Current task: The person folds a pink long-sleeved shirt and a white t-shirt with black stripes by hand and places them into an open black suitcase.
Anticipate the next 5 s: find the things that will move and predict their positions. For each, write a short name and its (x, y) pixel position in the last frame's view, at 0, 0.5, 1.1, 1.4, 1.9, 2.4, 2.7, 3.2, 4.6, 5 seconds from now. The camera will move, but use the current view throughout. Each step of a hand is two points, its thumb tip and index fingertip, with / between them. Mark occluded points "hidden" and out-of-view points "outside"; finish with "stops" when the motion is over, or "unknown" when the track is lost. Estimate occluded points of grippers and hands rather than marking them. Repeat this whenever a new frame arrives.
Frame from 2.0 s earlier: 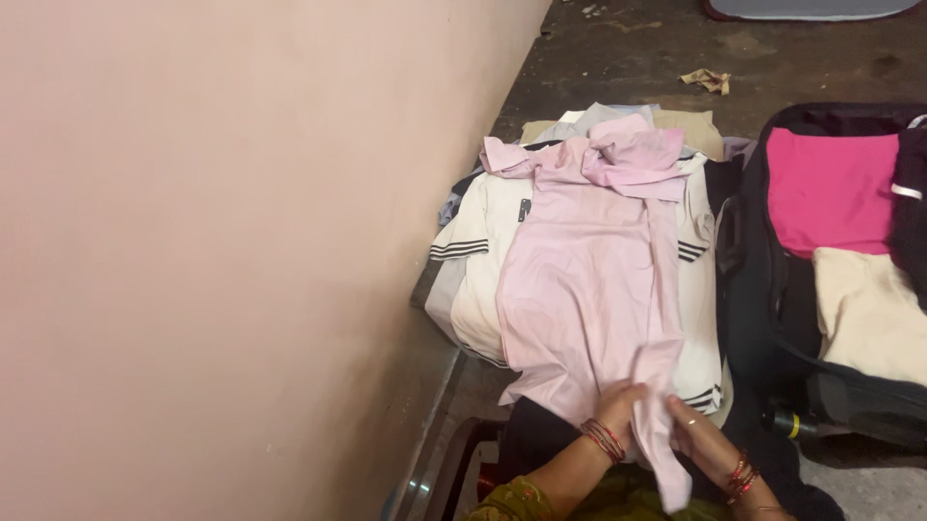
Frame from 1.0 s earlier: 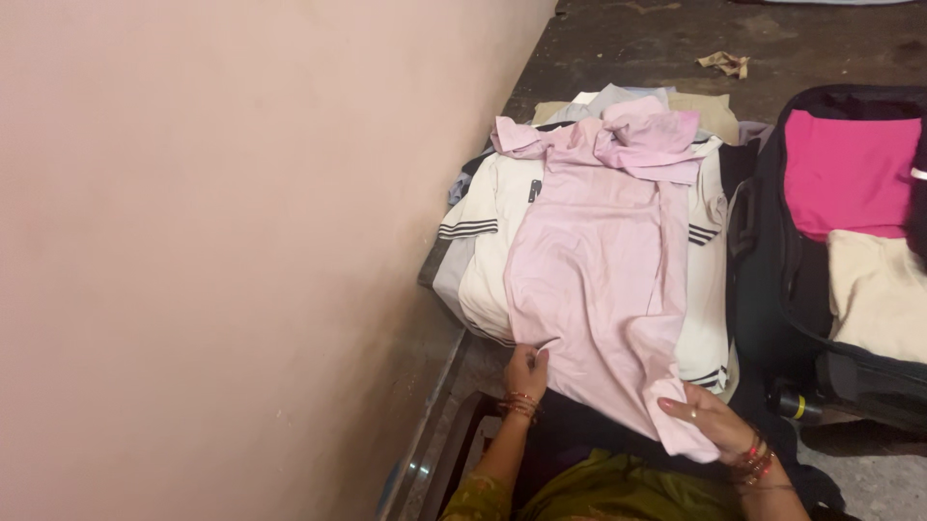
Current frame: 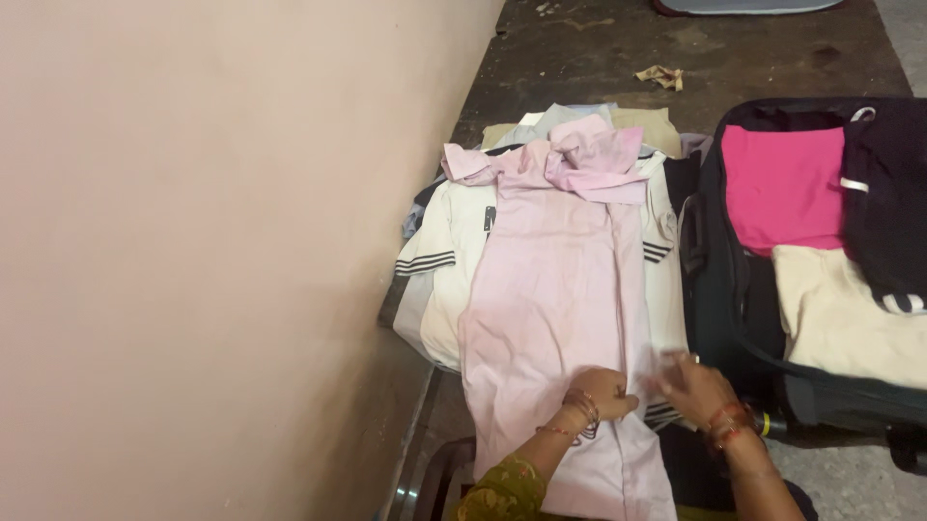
pink long-sleeved shirt: (558, 311) (558, 291) (563, 280) (561, 273) (543, 273) (545, 270) (553, 265) (552, 283) (563, 279) (563, 281)
left hand: (635, 403)/(618, 400) (604, 246)/(595, 229) (577, 177)/(577, 165) (578, 210)/(582, 199) (617, 162)/(613, 149) (609, 162)/(593, 118) (602, 217)/(585, 180) (586, 255)/(584, 248) (628, 267)/(612, 247) (585, 224)/(565, 215)
right hand: (651, 390)/(660, 368) (611, 311)/(626, 277) (614, 306)/(628, 273) (613, 307)/(626, 273) (612, 307)/(626, 272) (611, 304)/(625, 270) (611, 305)/(625, 271) (605, 312)/(635, 273) (621, 324)/(638, 275) (602, 335)/(615, 276)

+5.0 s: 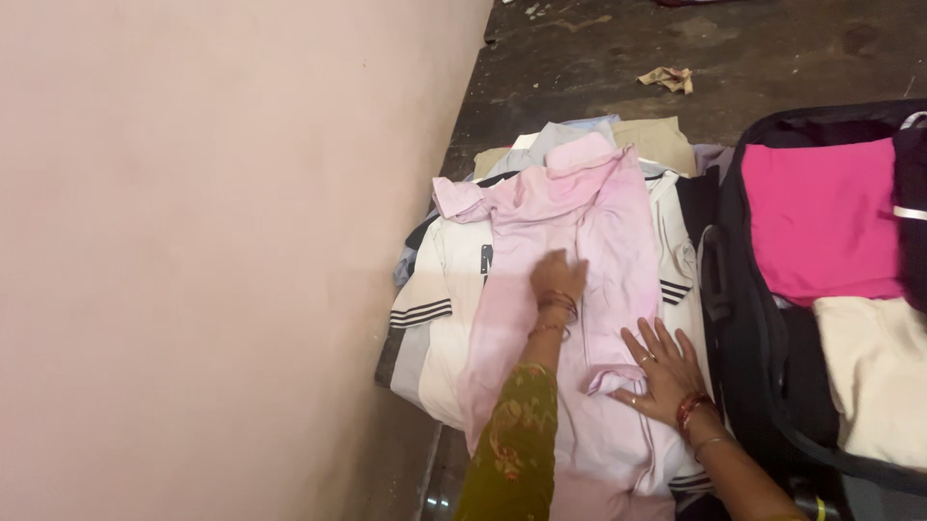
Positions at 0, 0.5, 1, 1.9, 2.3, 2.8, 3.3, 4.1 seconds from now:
pink long-sleeved shirt: (565, 326) (565, 329) (558, 318) (569, 318) (561, 306) (566, 323) (555, 327) (571, 343)
left hand: (584, 262)/(561, 253) (509, 208)/(488, 198) (542, 200)/(524, 183) (551, 173)/(533, 161) (586, 246)/(552, 223) (631, 379)/(600, 329) (633, 444)/(631, 406) (493, 419)/(472, 406)
right hand: (612, 395)/(620, 327) (615, 386)/(622, 326) (611, 384)/(625, 324) (609, 385)/(621, 326) (608, 380)/(622, 327) (627, 390)/(623, 346) (652, 391)/(644, 370) (622, 418)/(625, 371)

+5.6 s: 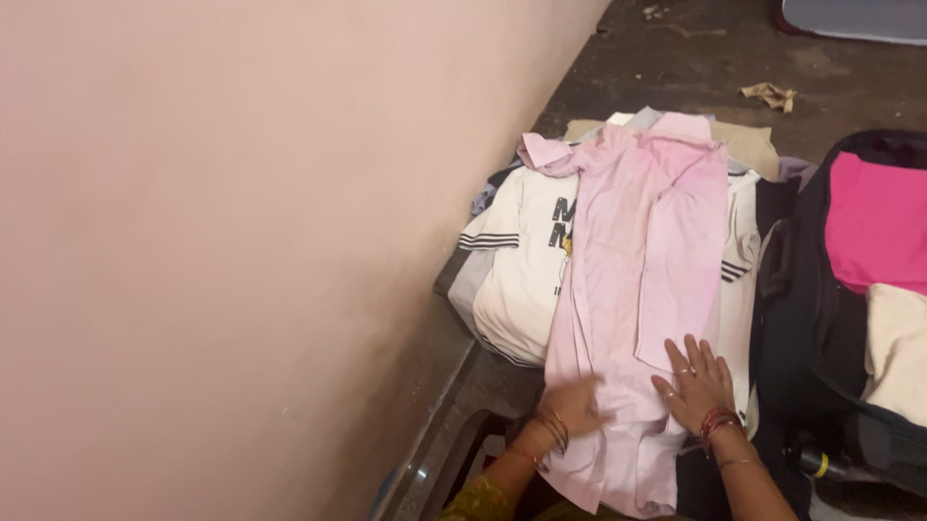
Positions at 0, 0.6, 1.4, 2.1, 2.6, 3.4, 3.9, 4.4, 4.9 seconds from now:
pink long-sleeved shirt: (637, 297) (639, 289) (633, 286) (651, 294) (649, 281) (649, 283) (646, 289) (649, 292) (654, 288)
left hand: (610, 424)/(598, 383) (608, 305)/(570, 279) (578, 168)/(562, 174) (667, 206)/(651, 182) (585, 287)/(584, 262) (598, 407)/(588, 388) (591, 435)/(581, 421) (645, 308)/(619, 269) (647, 324)/(619, 283)
right hand: (655, 379)/(669, 342) (662, 301)/(694, 270) (662, 301)/(681, 276) (668, 302)/(686, 275) (664, 302)/(682, 277) (666, 307)/(686, 280) (658, 317)/(679, 283) (643, 342)/(668, 305) (649, 243)/(661, 215)

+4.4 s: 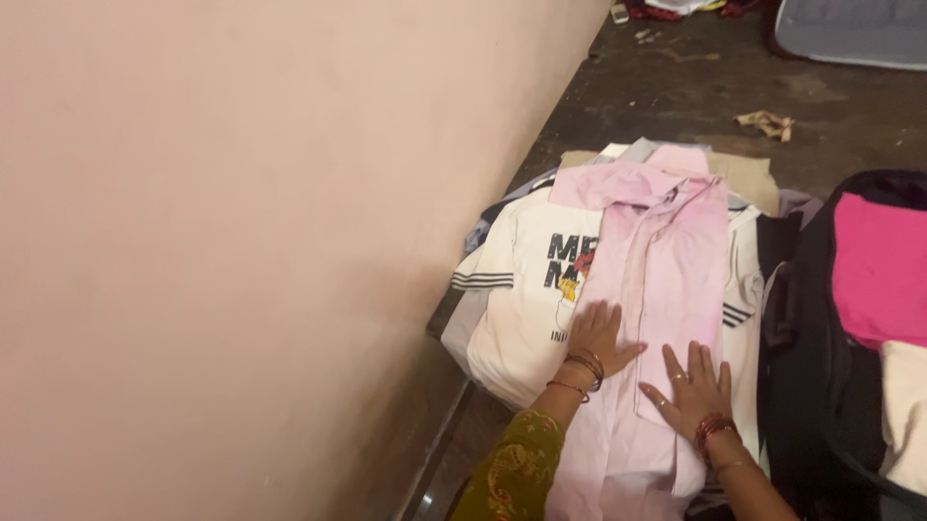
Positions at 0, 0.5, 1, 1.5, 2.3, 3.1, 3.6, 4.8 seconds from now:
pink long-sleeved shirt: (649, 333) (654, 327) (663, 301) (650, 300) (657, 326) (658, 322) (653, 320) (653, 336)
left hand: (644, 351)/(617, 307) (647, 368)/(617, 321) (639, 362)/(608, 316) (645, 358)/(613, 311) (644, 364)/(614, 317) (642, 373)/(615, 324) (634, 389)/(601, 330) (588, 367)/(580, 340)
right hand: (643, 386)/(669, 346) (648, 278)/(660, 249) (624, 211)/(624, 192) (699, 227)/(689, 222) (683, 277)/(674, 284) (662, 320)/(661, 312) (639, 346)/(634, 341) (659, 385)/(682, 349)

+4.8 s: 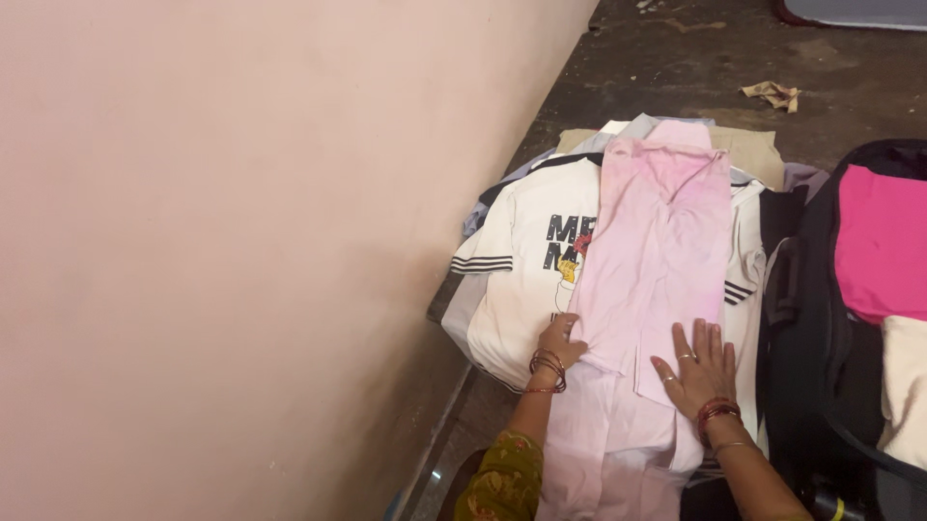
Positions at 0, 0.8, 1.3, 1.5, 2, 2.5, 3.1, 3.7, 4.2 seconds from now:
left hand: (584, 344)/(576, 317) (626, 333)/(605, 291) (636, 375)/(616, 329) (638, 392)/(613, 340) (632, 431)/(599, 368) (566, 419)/(550, 400) (585, 448)/(571, 433) (589, 445)/(568, 429) (588, 458)/(587, 443)
right hand: (654, 359)/(678, 323) (651, 362)/(674, 325) (652, 359)/(676, 324) (657, 363)/(677, 330) (662, 414)/(675, 377) (666, 446)/(703, 404) (683, 428)/(693, 450) (652, 461)/(672, 448) (669, 454)/(680, 446)

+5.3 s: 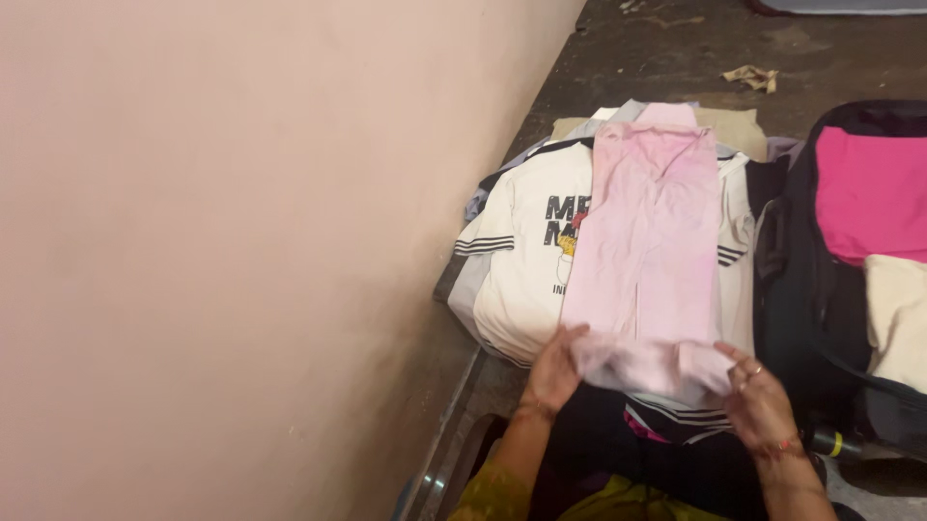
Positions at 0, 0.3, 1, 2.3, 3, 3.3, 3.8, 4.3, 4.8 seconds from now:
pink long-sleeved shirt: (643, 268) (648, 249) (647, 249) (644, 247) (647, 246) (646, 265) stops
left hand: (567, 334)/(579, 346) (591, 304)/(583, 290) (587, 264)/(589, 273) (623, 343)/(600, 294) (577, 351)/(586, 338) (580, 369)/(584, 365) (580, 308)/(572, 297) (592, 286)/(576, 285) (591, 288)/(586, 268)
right hand: (721, 368)/(711, 345) (693, 323)/(714, 311) (707, 298)/(710, 292) (656, 337)/(672, 302) (712, 378)/(681, 335) (732, 389)/(697, 364) (715, 329)/(722, 315) (719, 322)/(729, 316) (726, 321)/(735, 317)

